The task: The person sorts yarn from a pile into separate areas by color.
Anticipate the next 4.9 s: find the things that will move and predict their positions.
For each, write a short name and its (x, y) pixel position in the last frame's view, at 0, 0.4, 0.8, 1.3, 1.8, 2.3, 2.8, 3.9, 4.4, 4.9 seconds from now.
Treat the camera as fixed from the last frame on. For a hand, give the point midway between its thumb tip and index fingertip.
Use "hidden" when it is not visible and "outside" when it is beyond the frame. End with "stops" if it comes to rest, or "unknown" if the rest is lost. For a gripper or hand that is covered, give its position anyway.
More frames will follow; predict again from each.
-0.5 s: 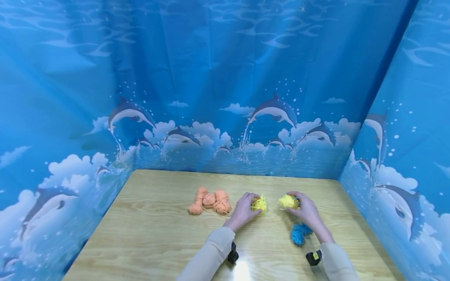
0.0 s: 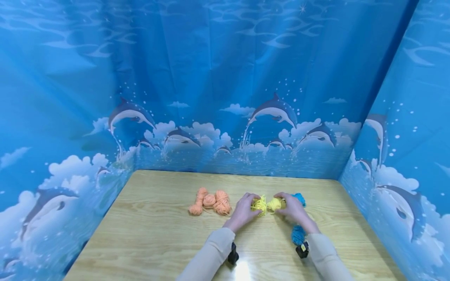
long blue yarn skein: (298, 234) (298, 234) (298, 234) (298, 234) (298, 234) (304, 231) (303, 231) (286, 212) (272, 208) (255, 212)
left hand: (261, 205) (260, 205) (260, 203) (272, 203) (296, 218) (304, 230) (304, 234) (285, 214) (271, 210) (254, 213)
right hand: (275, 204) (275, 204) (286, 195) (301, 194) (302, 196) (295, 200) (298, 202) stops

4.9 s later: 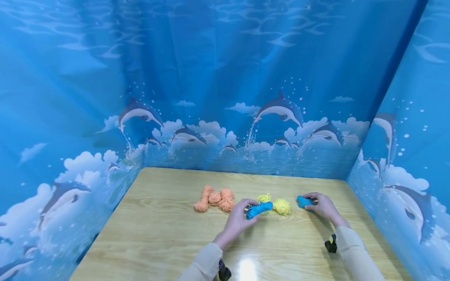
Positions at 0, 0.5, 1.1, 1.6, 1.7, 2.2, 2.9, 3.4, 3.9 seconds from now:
long blue yarn skein: (259, 209) (246, 216) (238, 224) (238, 224) (238, 224) (239, 225) (239, 226) (238, 226) (235, 226)
small blue yarn bundle: (304, 202) (304, 201) (305, 201) (305, 197) (303, 196) (297, 193) (275, 200) (259, 215) (248, 233)
left hand: (258, 211) (244, 218) (236, 227) (237, 225) (236, 224) (233, 225) stops
right hand: (304, 203) (304, 203) (305, 202) (304, 198) (304, 196) (297, 193) (274, 202) (258, 217) (247, 235)

